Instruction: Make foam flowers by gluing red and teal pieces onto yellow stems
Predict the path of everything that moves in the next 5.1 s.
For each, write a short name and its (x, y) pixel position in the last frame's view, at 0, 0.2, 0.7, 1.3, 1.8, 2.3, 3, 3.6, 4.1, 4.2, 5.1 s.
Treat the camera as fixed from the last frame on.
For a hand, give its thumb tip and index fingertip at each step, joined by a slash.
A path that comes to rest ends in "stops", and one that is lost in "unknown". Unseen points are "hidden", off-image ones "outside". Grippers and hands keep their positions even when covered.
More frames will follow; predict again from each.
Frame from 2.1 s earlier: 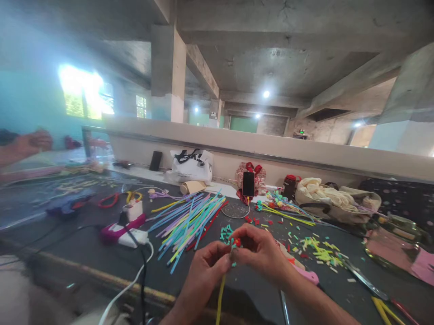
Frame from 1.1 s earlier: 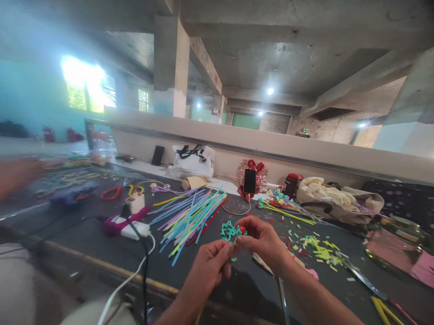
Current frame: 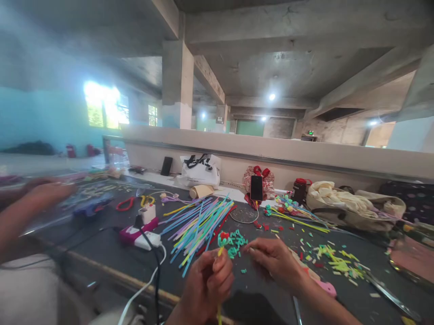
yellow stem with red and teal flower: (220, 271) (219, 269) (212, 262) (214, 268) (227, 268) (240, 264) (229, 281) (229, 280) (233, 277) (240, 277) (236, 274)
left hand: (218, 254)/(214, 273) (216, 250)/(214, 270) (213, 244)/(212, 257) (227, 241)/(228, 252) (236, 245)/(241, 258) (246, 260)/(248, 273) (231, 248)/(222, 237) (229, 249)/(223, 239) (232, 250)/(229, 239) (234, 252)/(233, 244) (244, 273)/(250, 271)
right hand: (248, 252)/(249, 264) (243, 259)/(260, 280) (237, 259)/(237, 265) (232, 240)/(230, 241) (236, 238)/(240, 246) (241, 238)/(242, 249) (232, 251)/(233, 259) (231, 255)/(233, 263) (235, 250)/(236, 258) (236, 250)/(235, 255) (245, 274)/(238, 255)

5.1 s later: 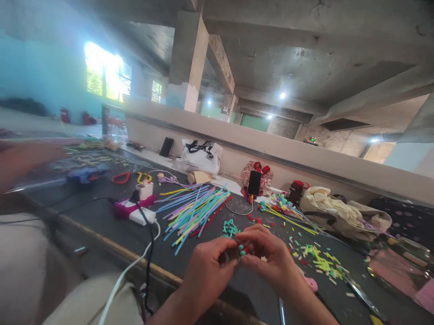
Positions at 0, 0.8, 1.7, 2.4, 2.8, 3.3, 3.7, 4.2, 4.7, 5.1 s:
yellow stem with red and teal flower: (232, 260) (223, 281) (233, 259) (231, 265) (231, 268) (228, 249) (222, 242) (198, 217) (199, 241) (200, 272)
left hand: (239, 260)/(245, 259) (239, 256)/(240, 265) (237, 256)/(238, 260) (232, 240)/(229, 240) (230, 239)/(227, 244) (230, 238)/(229, 244) (209, 218)/(208, 219) (167, 196)/(167, 196) unknown
right hand: (241, 261)/(236, 243) (246, 254)/(242, 239) (249, 256)/(243, 238) (228, 250)/(229, 262) (229, 249)/(227, 261) (225, 250)/(224, 259) (233, 255)/(234, 272) (260, 236)/(262, 247) (265, 237)/(255, 238) outside

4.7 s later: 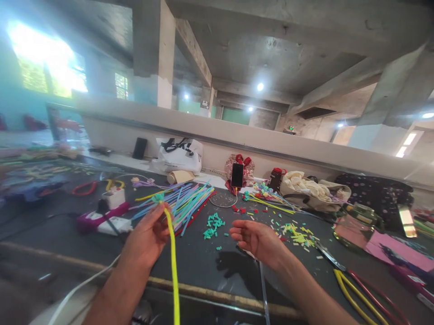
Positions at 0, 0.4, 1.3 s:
yellow stem with red and teal flower: (176, 241) (176, 271) (209, 272)
right hand: (244, 225)/(235, 228) (209, 317)/(218, 323) (222, 265)/(223, 252)

